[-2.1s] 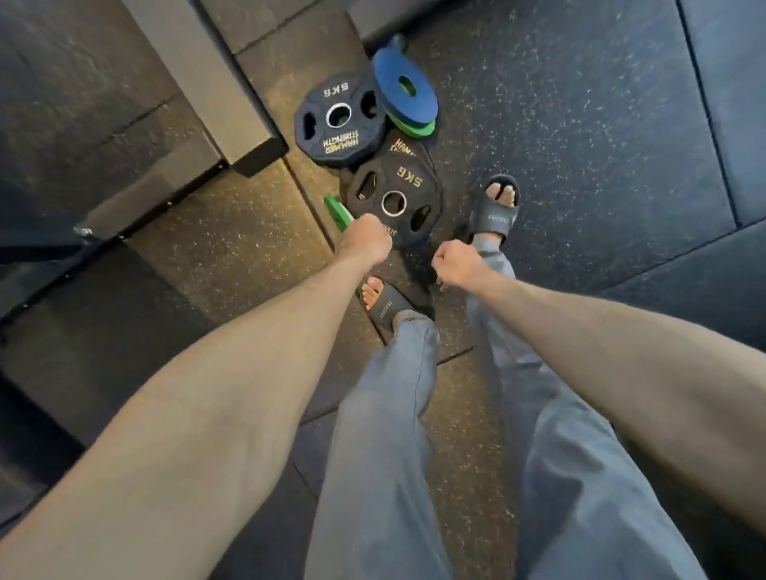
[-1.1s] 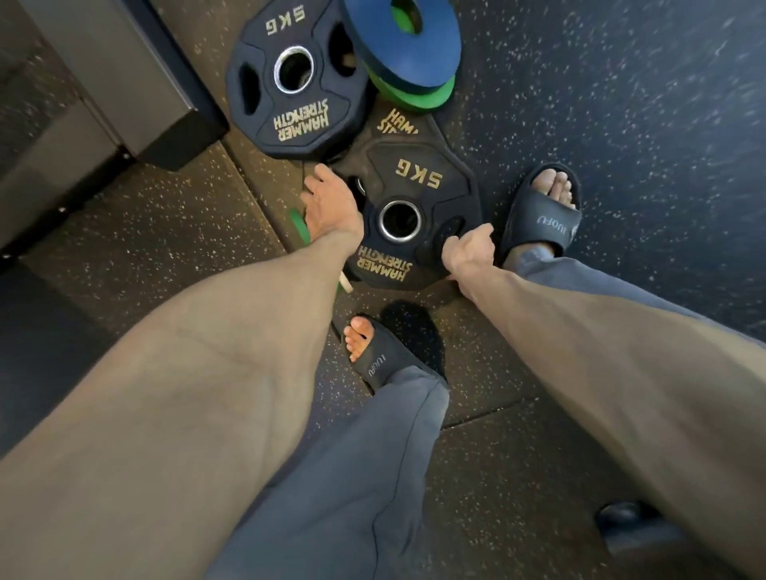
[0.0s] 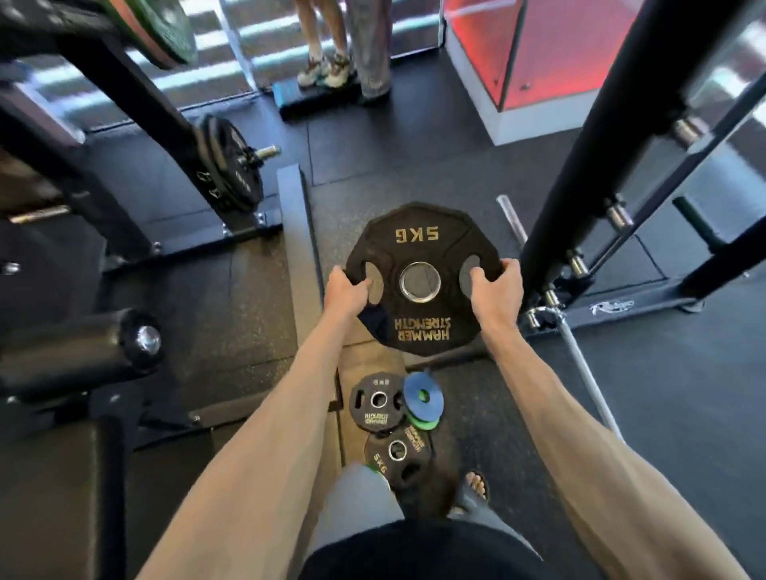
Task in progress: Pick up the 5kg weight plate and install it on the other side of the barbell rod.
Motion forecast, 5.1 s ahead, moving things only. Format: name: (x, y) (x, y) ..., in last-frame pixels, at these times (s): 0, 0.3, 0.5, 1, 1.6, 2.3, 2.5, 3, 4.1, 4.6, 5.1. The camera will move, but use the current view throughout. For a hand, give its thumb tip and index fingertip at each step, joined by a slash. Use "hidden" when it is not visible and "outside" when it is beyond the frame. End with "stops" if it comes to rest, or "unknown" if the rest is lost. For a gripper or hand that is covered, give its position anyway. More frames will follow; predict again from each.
black 5kg weight plate: (420, 281) (423, 144) (427, 77) outside outside outside outside outside outside outside outside
left hand: (371, 279)/(357, 274) (365, 132)/(356, 135) (374, 66)/(366, 67) outside outside outside outside outside outside outside outside
right hand: (478, 266)/(489, 263) (488, 113)/(499, 117) (484, 42)/(494, 49) outside outside outside outside outside outside outside outside

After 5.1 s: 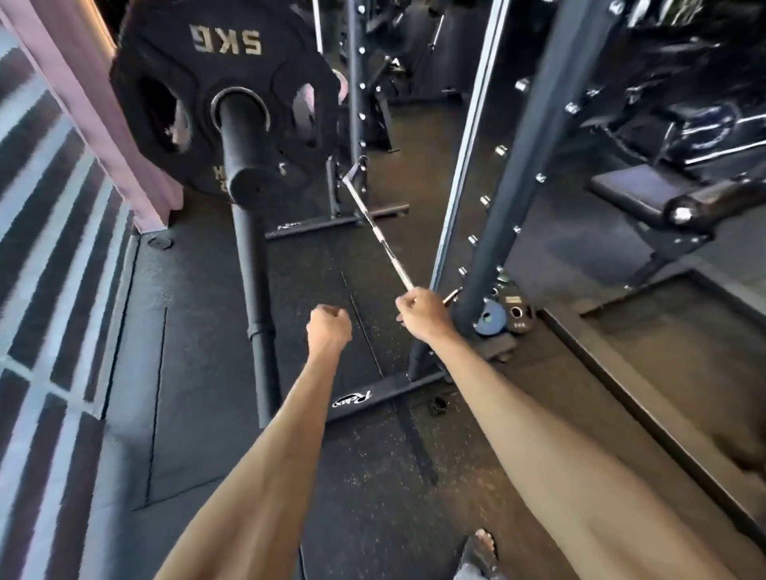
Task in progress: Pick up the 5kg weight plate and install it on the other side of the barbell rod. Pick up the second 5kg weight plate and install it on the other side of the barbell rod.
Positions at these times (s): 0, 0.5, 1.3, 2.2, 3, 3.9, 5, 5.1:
black 5kg weight plate: (517, 313) (517, 313) (517, 313) (517, 313) (514, 315) (551, 243) (658, 241) (668, 246)
left hand: (341, 313)/(345, 316) (525, 386)/(521, 396) (583, 314)/(582, 323) (533, 278)/(537, 279) (497, 308)/(491, 297) (533, 238)/(527, 234) (615, 238)/(612, 234) (622, 243)/(619, 238)
right hand: (398, 303)/(400, 316) (550, 395)/(551, 406) (604, 327)/(603, 336) (548, 277)/(551, 279) (526, 311)/(530, 311) (568, 234)/(571, 239) (688, 218)/(690, 232) (697, 221)/(702, 232)

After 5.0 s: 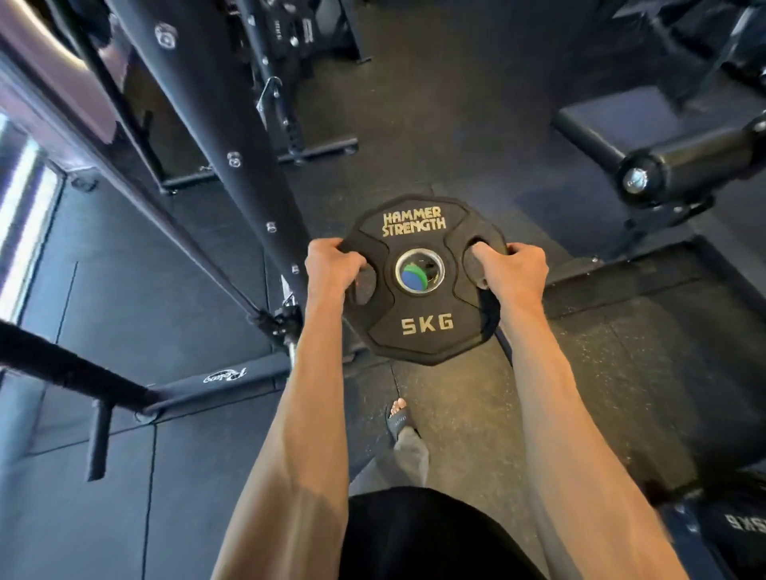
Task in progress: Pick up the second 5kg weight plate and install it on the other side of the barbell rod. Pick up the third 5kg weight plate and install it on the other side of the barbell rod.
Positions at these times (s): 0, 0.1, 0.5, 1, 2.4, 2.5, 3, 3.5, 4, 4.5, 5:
black 5kg weight plate: (420, 275) (400, 295) (198, 378) outside outside outside outside outside outside hidden hidden
left hand: (360, 264)/(361, 256) (332, 284)/(333, 272) (91, 377)/(90, 357) outside outside outside outside unknown
right hand: (472, 240)/(481, 261) (459, 254)/(469, 272) (274, 304)/(295, 328) outside outside outside outside outside outside (409, 275)/(416, 277) (451, 256)/(454, 261)

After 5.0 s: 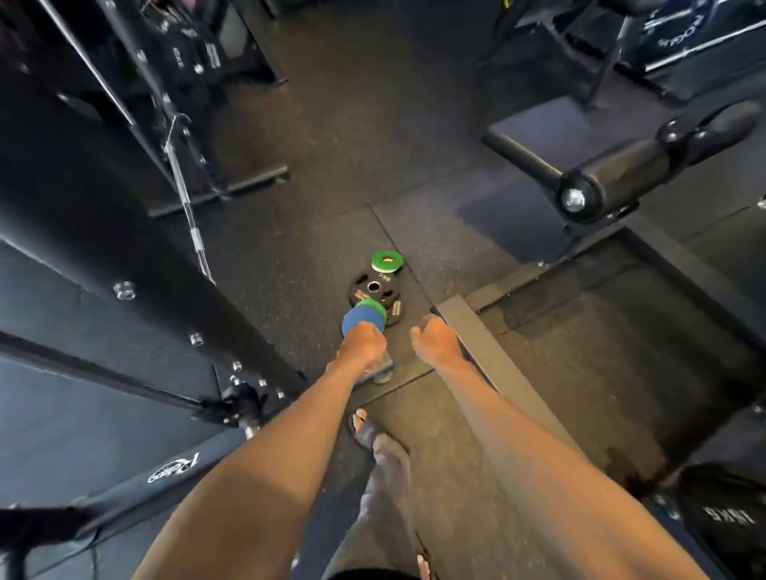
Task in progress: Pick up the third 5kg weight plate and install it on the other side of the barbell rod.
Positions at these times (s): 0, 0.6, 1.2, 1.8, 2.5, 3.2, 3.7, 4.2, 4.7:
black 5kg weight plate: (373, 288) (373, 288) (373, 288) (375, 291) (381, 255) (406, 314) (346, 462) outside hidden
left hand: (374, 336)/(378, 343) (372, 258)/(373, 265) (363, 277)/(354, 278) (356, 283)/(354, 281) (356, 250)/(346, 256) (368, 338)/(370, 333) (295, 518)/(294, 510) unknown
right hand: (415, 327)/(418, 329) (397, 248)/(397, 257) (395, 283)/(399, 286) (391, 296)/(399, 301) (403, 249)/(407, 258) (443, 293)/(447, 298) (383, 407)/(385, 404) outside unknown

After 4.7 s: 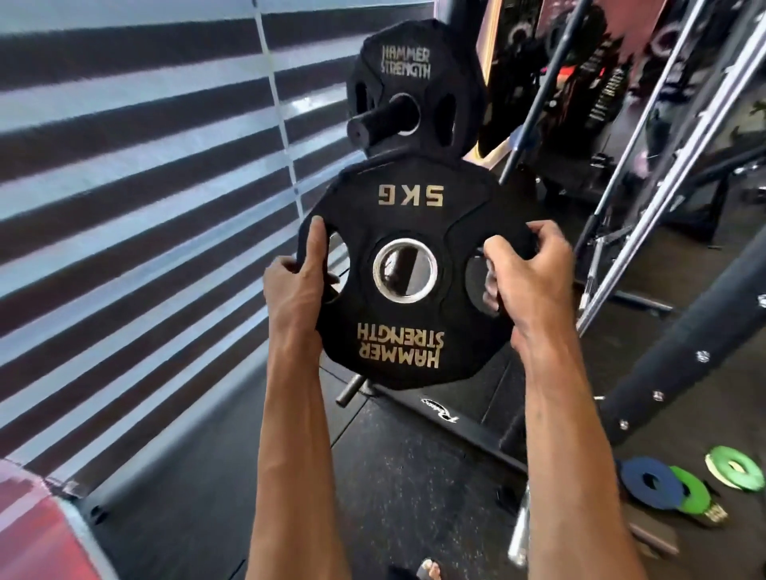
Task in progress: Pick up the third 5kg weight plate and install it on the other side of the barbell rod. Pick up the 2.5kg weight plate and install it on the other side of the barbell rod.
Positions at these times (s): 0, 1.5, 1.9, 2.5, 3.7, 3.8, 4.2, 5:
black 5kg weight plate: (406, 270) (347, 129) (362, 129) (383, 129) (395, 118) (395, 118) hidden hidden
left hand: (318, 215)/(326, 260) (288, 70)/(294, 103) (305, 65)/(304, 96) (331, 63)/(324, 86) (395, 243)/(393, 245) (431, 284)/(430, 286) (605, 507)/(597, 517) outside
right hand: (489, 242)/(501, 233) (394, 126)/(403, 113) (409, 132)/(420, 120) (432, 145)/(445, 136) (469, 284)/(479, 288) (490, 328)/(496, 332) (624, 536)/(623, 537) outside

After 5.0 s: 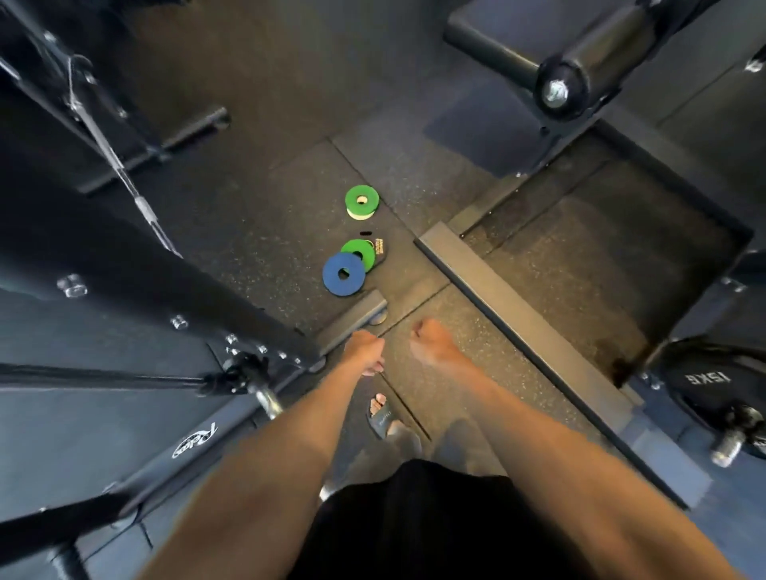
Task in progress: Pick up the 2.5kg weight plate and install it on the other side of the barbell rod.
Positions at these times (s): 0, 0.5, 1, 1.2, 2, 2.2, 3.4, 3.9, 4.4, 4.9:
small black 2.5kg weight plate: (375, 248) (375, 248) (375, 248) (375, 248) (374, 244) (389, 231) (373, 236) (339, 349) outside hidden
left hand: (379, 342)/(381, 352) (358, 234)/(360, 240) (356, 230)/(353, 236) (358, 242)/(352, 236) (339, 244)/(343, 239) (342, 244)/(341, 241) (330, 225)/(332, 245) (285, 337)/(281, 354) outside unknown
right hand: (413, 336)/(413, 340) (387, 230)/(385, 236) (375, 222)/(378, 227) (376, 230)/(378, 226) (375, 240)/(376, 222) (388, 228)/(389, 208) (379, 226)/(423, 205) (351, 331)/(393, 291) outside/(151, 493) unknown

